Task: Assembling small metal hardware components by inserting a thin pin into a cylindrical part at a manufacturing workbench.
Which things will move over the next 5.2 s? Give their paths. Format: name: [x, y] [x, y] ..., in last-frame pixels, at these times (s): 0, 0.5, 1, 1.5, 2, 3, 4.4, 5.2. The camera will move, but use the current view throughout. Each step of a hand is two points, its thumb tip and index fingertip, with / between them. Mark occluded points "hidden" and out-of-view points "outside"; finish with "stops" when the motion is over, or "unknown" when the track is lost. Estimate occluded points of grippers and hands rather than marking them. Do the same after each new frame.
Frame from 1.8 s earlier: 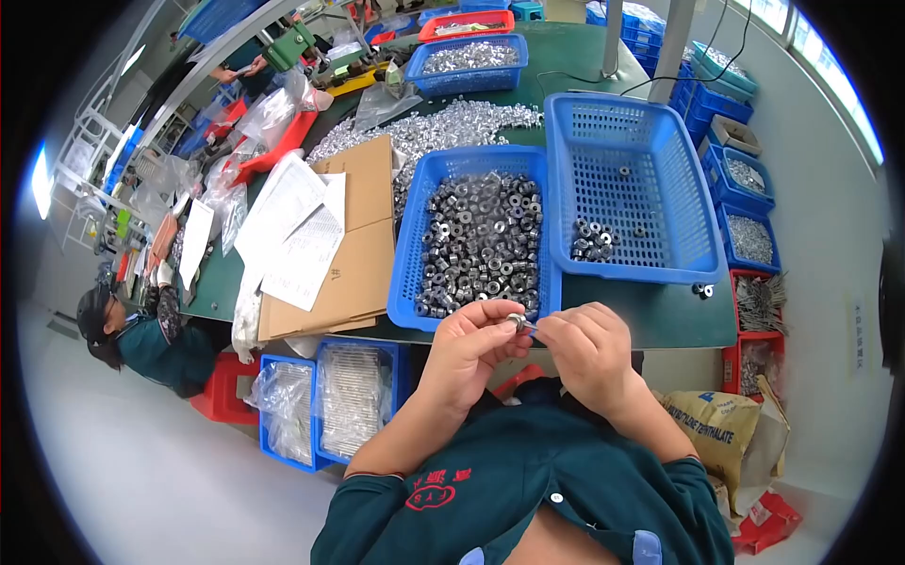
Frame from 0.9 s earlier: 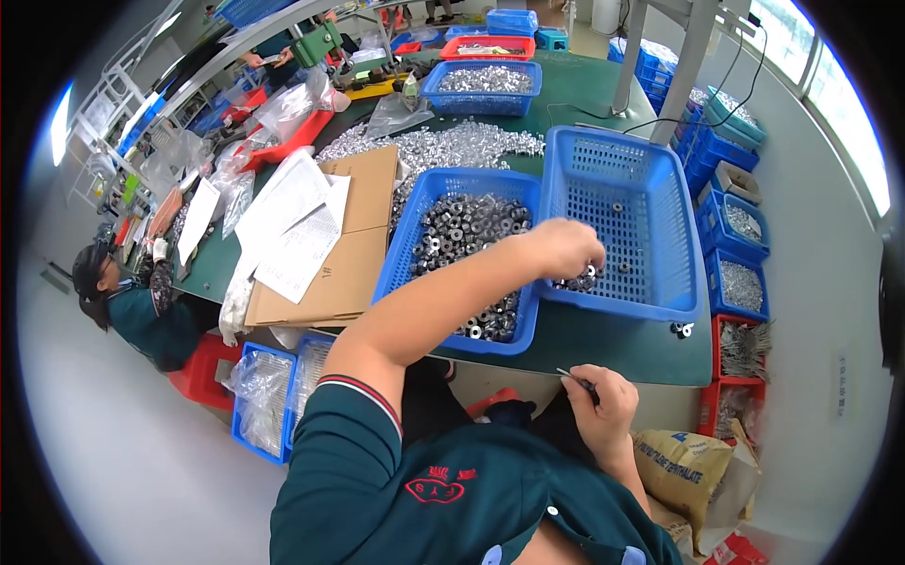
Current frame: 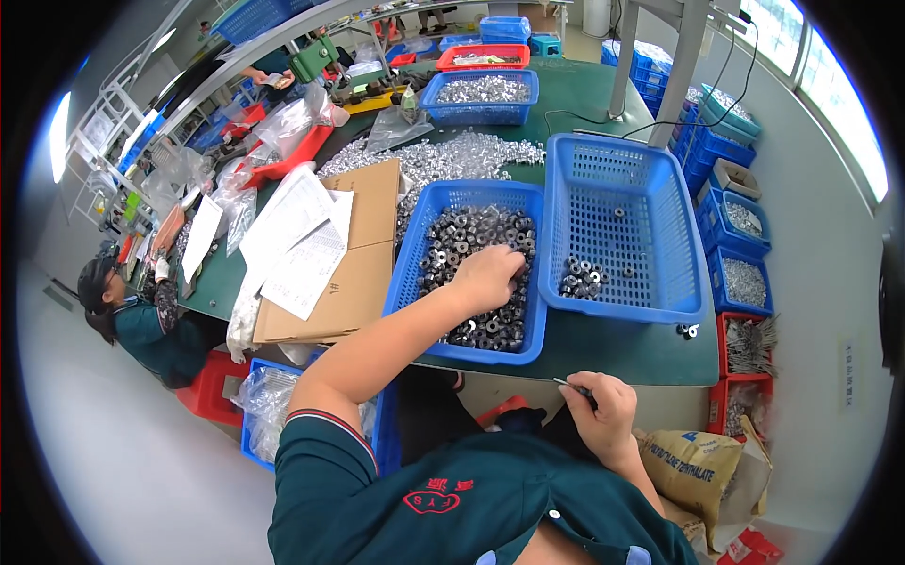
thin pin tool with dark handle: [578, 390] [577, 389] [575, 390] [570, 390] [569, 378] [548, 373] [604, 392] [580, 395]
small cylindrical metal part: hidden hidden hidden [501, 288] [502, 326] [497, 369] hidden hidden
left hand: [509, 284]/[513, 274] [501, 274]/[511, 267] [503, 280]/[510, 273] [498, 304]/[508, 289] [501, 334]/[507, 321] [500, 380]/[502, 363] [597, 263]/[598, 254] [505, 313]/[507, 299]
right hand: [566, 387]/[573, 382] [565, 387]/[573, 383] [563, 388]/[571, 384] [559, 387]/[567, 385] [550, 377]/[560, 370] [528, 379]/[538, 373] [595, 390]/[603, 387] [570, 393]/[577, 389]

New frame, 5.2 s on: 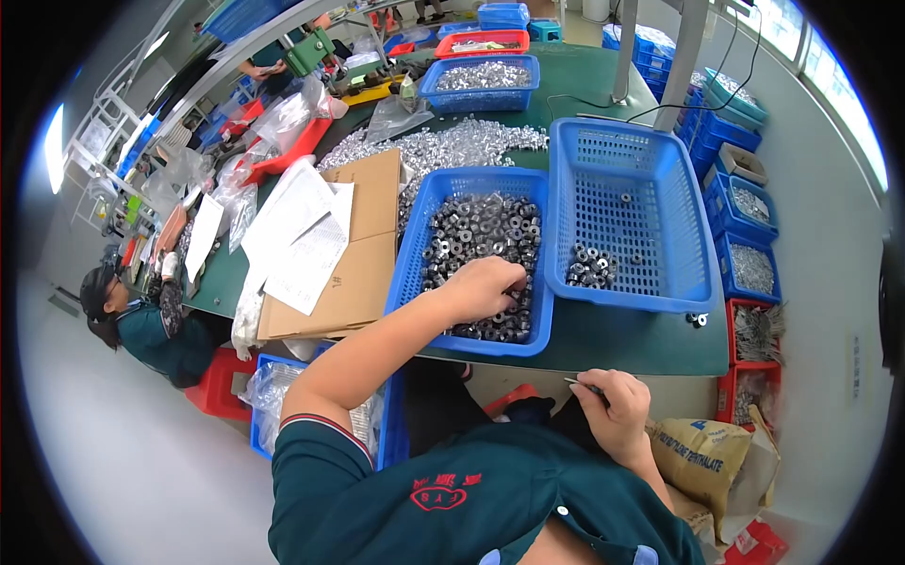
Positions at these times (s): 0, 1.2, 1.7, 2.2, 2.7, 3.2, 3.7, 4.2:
thin pin tool with dark handle: [590, 387] [527, 364] [561, 361] [540, 362] [619, 359] [600, 373] [580, 376] [580, 363]
small cylindrical metal part: hidden [508, 355] [510, 347] [519, 358] [612, 279] hidden hidden hidden
left hand: [513, 303]/[514, 288] [510, 369]/[510, 348] [508, 363]/[509, 335] [509, 363]/[517, 348] [604, 282]/[611, 274] [605, 240]/[612, 233] [498, 305]/[500, 291] [498, 292]/[509, 276]
right hand: [579, 384]/[587, 381] [532, 369]/[533, 364] [542, 361]/[550, 354] [541, 361]/[547, 360] [604, 355]/[615, 351] [591, 376]/[591, 365] [576, 379]/[578, 369] [573, 367]/[576, 355]

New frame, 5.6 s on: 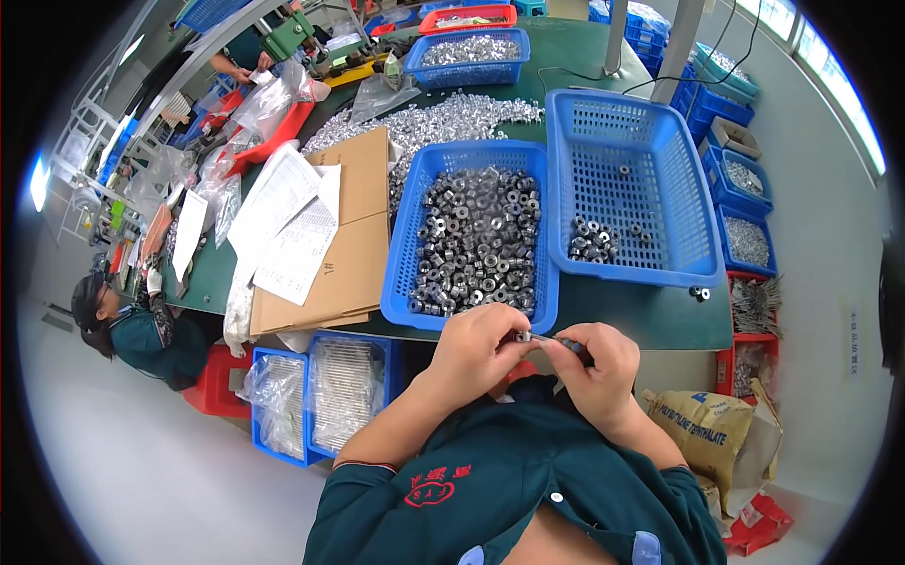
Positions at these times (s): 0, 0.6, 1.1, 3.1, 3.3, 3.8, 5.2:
thin pin tool with dark handle: [564, 343] [570, 346] [603, 328] [588, 369] [589, 341] [546, 339] [565, 327]
small cylindrical metal part: [523, 336] [532, 335] [573, 310] hidden hidden hidden hidden
small cylindrical metal part: hidden hidden hidden [509, 235] [517, 289] [525, 327] [516, 321]
left hand: [533, 343]/[521, 330] [532, 342]/[530, 329] [567, 311]/[571, 299] [513, 245]/[509, 223] [515, 301]/[515, 276] [526, 343]/[526, 317] [503, 325]/[516, 309]
right hand: [549, 343]/[564, 339] [556, 347]/[571, 340] [612, 341]/[618, 335] [577, 374]/[579, 353] [573, 343]/[583, 331] [552, 342]/[557, 334] [551, 329]/[559, 318]

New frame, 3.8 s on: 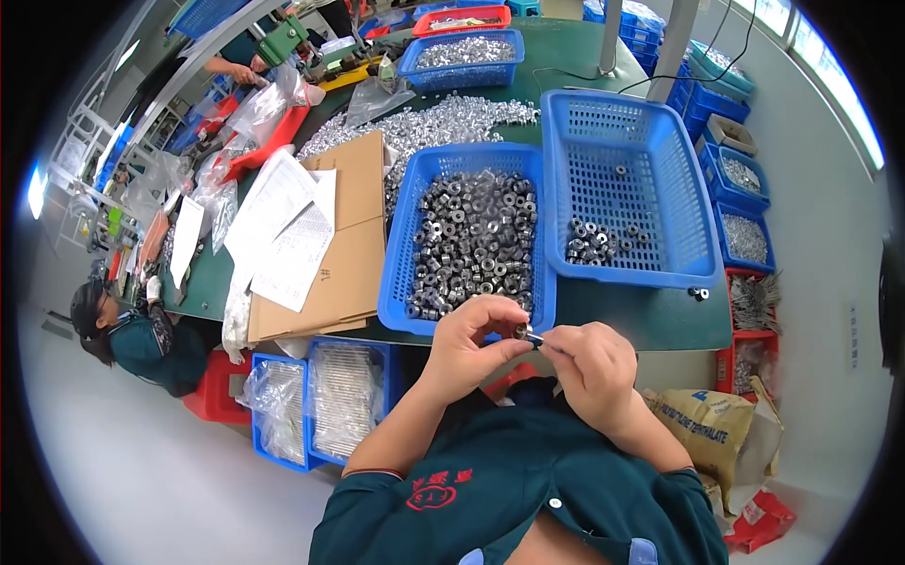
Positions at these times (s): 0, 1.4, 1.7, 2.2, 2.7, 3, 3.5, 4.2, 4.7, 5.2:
thin pin tool with dark handle: [543, 342] [562, 329] [535, 337] [631, 311] [626, 356] [607, 360] [598, 350] [582, 330] [552, 344] [568, 348]
small cylindrical metal part: [522, 331] [513, 324] [511, 326] [581, 257] hidden hidden hidden hidden hidden hidden
small cylindrical metal part: hidden hidden hidden hidden hidden hidden hidden [520, 316] [514, 335] [524, 343]
left hand: [524, 346]/[523, 320] [500, 329]/[513, 312] [501, 332]/[510, 313] [578, 264]/[582, 253] [595, 201]/[603, 196] [520, 228]/[528, 221] [513, 265]/[517, 250] [504, 313]/[525, 305] [506, 339]/[519, 322] [517, 351]/[525, 333]
right hand: [550, 345]/[555, 337] [548, 332]/[556, 321] [540, 338]/[546, 333] [618, 309]/[622, 309] [612, 353]/[617, 351] [592, 359]/[598, 355] unknown

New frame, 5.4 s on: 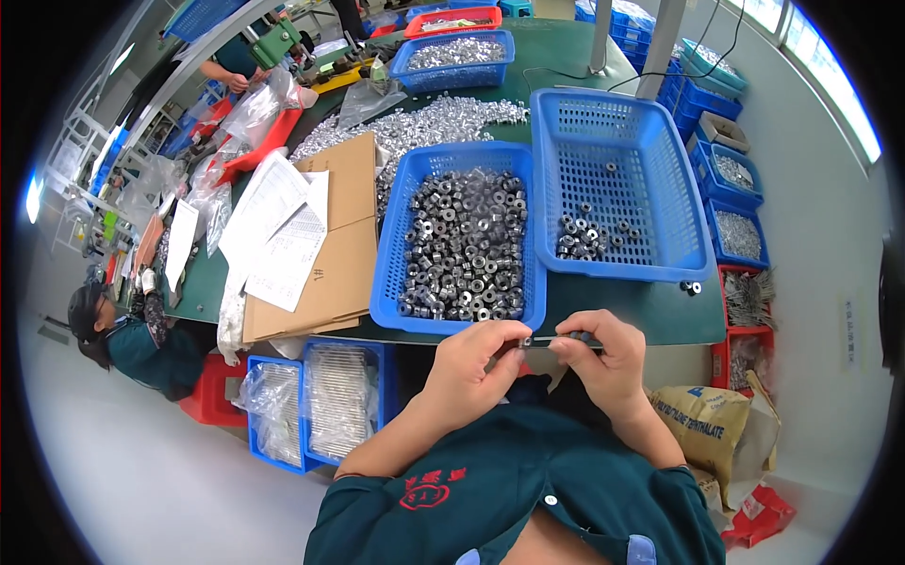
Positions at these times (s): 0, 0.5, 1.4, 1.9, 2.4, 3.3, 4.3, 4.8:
thin pin tool with dark handle: [571, 338] [556, 343] [624, 355] [603, 360] [595, 359] [542, 335] [549, 319] [540, 330]
left hand: [515, 350]/[523, 330] [531, 348]/[542, 332] [568, 184]/[573, 177] [510, 245]/[517, 229] [513, 241]/[509, 226] [492, 323]/[500, 303] stops
right hand: [553, 339]/[566, 328] [569, 355]/[569, 346] [610, 355]/[618, 348] [591, 360]/[597, 354] [583, 361]/[591, 355] [536, 337]/[544, 328] [539, 322]/[548, 314] [528, 333]/[537, 324]

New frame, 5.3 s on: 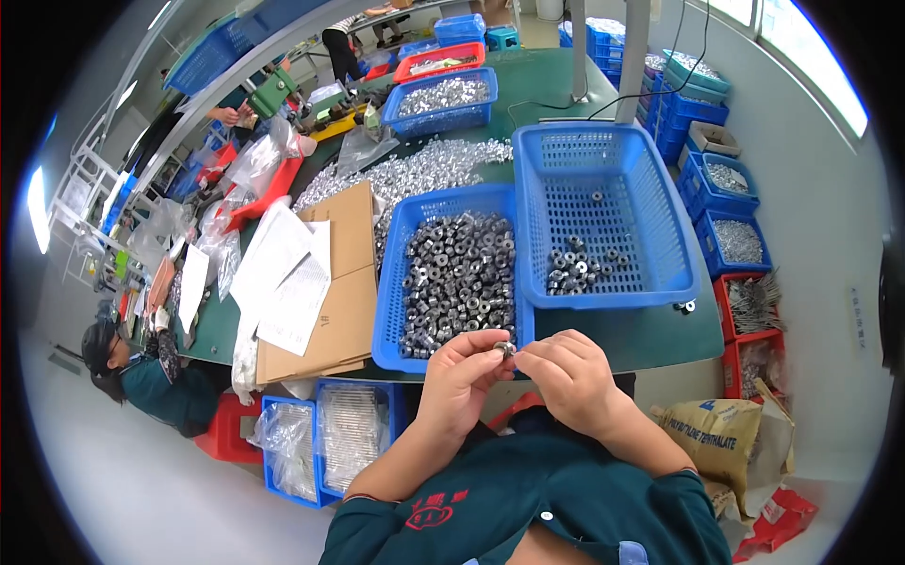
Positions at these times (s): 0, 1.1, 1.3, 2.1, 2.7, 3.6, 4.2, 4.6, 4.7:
thin pin tool with dark handle: [520, 355] [602, 377] [587, 378] [584, 378] [544, 365] [548, 365] [540, 374] [620, 350] [610, 363]
small cylindrical metal part: hidden hidden hidden [491, 267] [496, 350] [507, 362] [515, 368] hidden hidden
left hand: [496, 352]/[504, 333] [517, 211]/[520, 205] [495, 260]/[495, 250] [482, 274]/[484, 262] [489, 358]/[487, 340] [503, 371]/[497, 331] [506, 374]/[518, 327] [558, 301]/[585, 275] [574, 267]/[590, 258]
right hand: [533, 368]/[525, 358] [587, 377]/[591, 370] [575, 380]/[580, 373] [570, 379]/[573, 372] [543, 367]/[541, 354] [537, 367]/[548, 368] [541, 374]/[548, 370] [600, 354]/[609, 346] [598, 367]/[607, 358]

